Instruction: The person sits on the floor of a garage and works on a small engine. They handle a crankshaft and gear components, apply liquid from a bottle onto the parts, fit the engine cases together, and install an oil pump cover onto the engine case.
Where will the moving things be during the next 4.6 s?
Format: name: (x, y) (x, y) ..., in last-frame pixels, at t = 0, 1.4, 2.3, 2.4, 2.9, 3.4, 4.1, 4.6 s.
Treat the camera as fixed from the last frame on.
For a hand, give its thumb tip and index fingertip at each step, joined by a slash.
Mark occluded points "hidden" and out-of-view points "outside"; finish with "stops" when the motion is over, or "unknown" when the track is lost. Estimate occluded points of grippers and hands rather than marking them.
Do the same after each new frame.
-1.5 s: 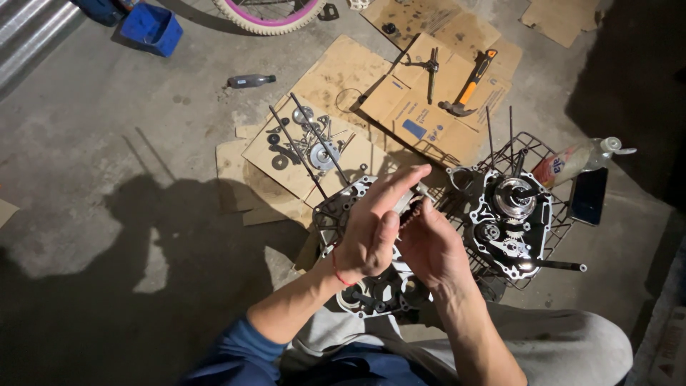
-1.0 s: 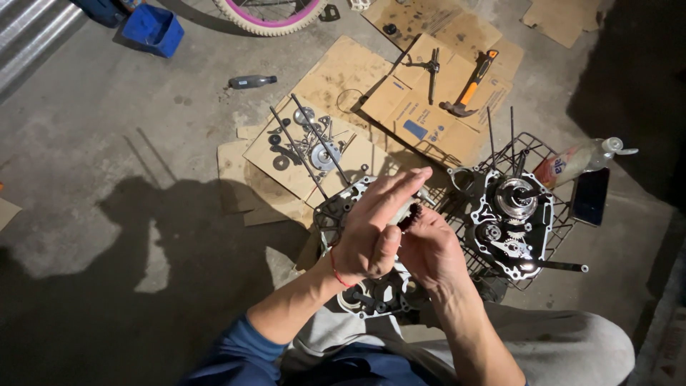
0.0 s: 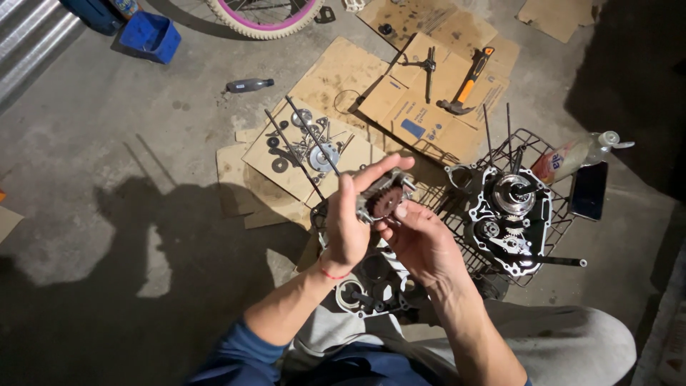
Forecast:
gray metal oil pump with gear: (385, 197) (375, 231) (383, 223) (382, 222) (381, 222) (388, 218) (420, 152) (473, 217)
left hand: (339, 177)/(393, 157) (351, 214)/(409, 226) (391, 269)/(400, 185) (392, 264)/(400, 185) (394, 257)/(394, 189) (410, 240)/(394, 200) (429, 197)/(424, 115) (337, 208)/(333, 181)
right hand: (404, 208)/(386, 205) (393, 238)/(398, 210) (407, 231)/(422, 222) (407, 231)/(420, 221) (402, 236)/(425, 215) (412, 218)/(422, 191) (447, 145)/(433, 138) (492, 216)/(481, 208)

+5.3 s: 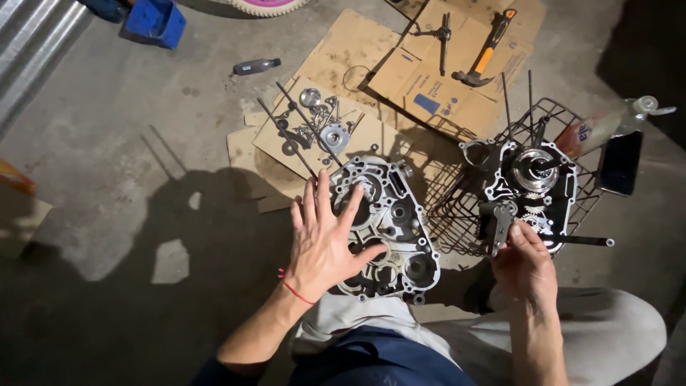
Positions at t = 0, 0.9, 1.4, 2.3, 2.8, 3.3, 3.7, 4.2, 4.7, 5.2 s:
gray metal oil pump with gear: (497, 226) (499, 224) (498, 223) (500, 224) (474, 225) (386, 178) (371, 153) (331, 149) (346, 160) (352, 161)
left hand: (384, 251)/(360, 185) (381, 240)/(363, 188) (383, 244)/(372, 193) (376, 230)/(368, 215) (338, 195)/(331, 193) (361, 188)/(361, 156) (345, 154)/(344, 132) (310, 158)/(310, 136) (322, 164)/(322, 145) (329, 165)/(326, 148)
right hand: (516, 229)/(509, 223) (518, 227)/(510, 222) (518, 227)/(511, 221) (514, 227)/(501, 217) (497, 215)/(486, 204) (415, 161)/(407, 160) (418, 146)/(398, 138) (453, 172)/(444, 166) (465, 178)/(459, 170) (461, 181)/(456, 175)

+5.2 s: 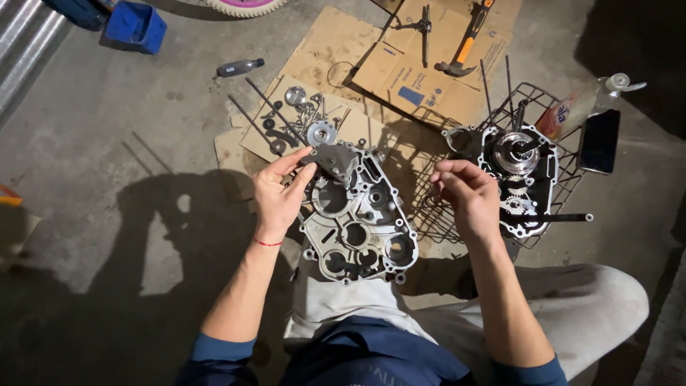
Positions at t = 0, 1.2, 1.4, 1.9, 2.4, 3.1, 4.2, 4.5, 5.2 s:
gray metal oil pump with gear: (334, 161) (343, 176) (343, 171) (416, 147) (460, 154) (469, 150) (470, 122) (468, 121) (442, 113)
empty crankcase half with long studs: (354, 214) (354, 214) (354, 214) (354, 214) (302, 226) (309, 207) (354, 188) stops
left hand: (312, 166)/(308, 149) (323, 180)/(313, 151) (328, 178)/(324, 149) (279, 154)/(256, 129) (257, 223)/(255, 207) (251, 194)/(261, 194) (320, 188)/(327, 190) (325, 192)/(328, 194) (330, 191)/(330, 199)
right hand: (443, 175)/(438, 169) (349, 200)/(358, 152) (355, 195)/(358, 143) (412, 169)/(423, 116) (457, 174)/(474, 131) (469, 165)/(486, 120) (462, 134)/(484, 97) (459, 138)/(480, 98) (439, 132)/(453, 89)

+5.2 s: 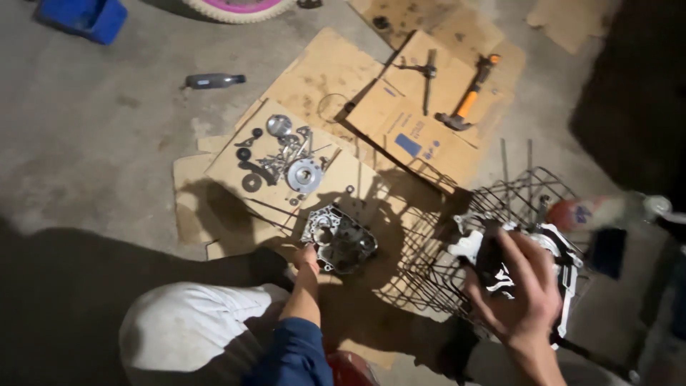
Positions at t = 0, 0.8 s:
gray metal oil pump with gear: (482, 251) (355, 208)
left hand: (309, 238)/(307, 245) (231, 341)/(215, 297)
right hand: (474, 269)/(502, 231) (349, 214)/(358, 189)

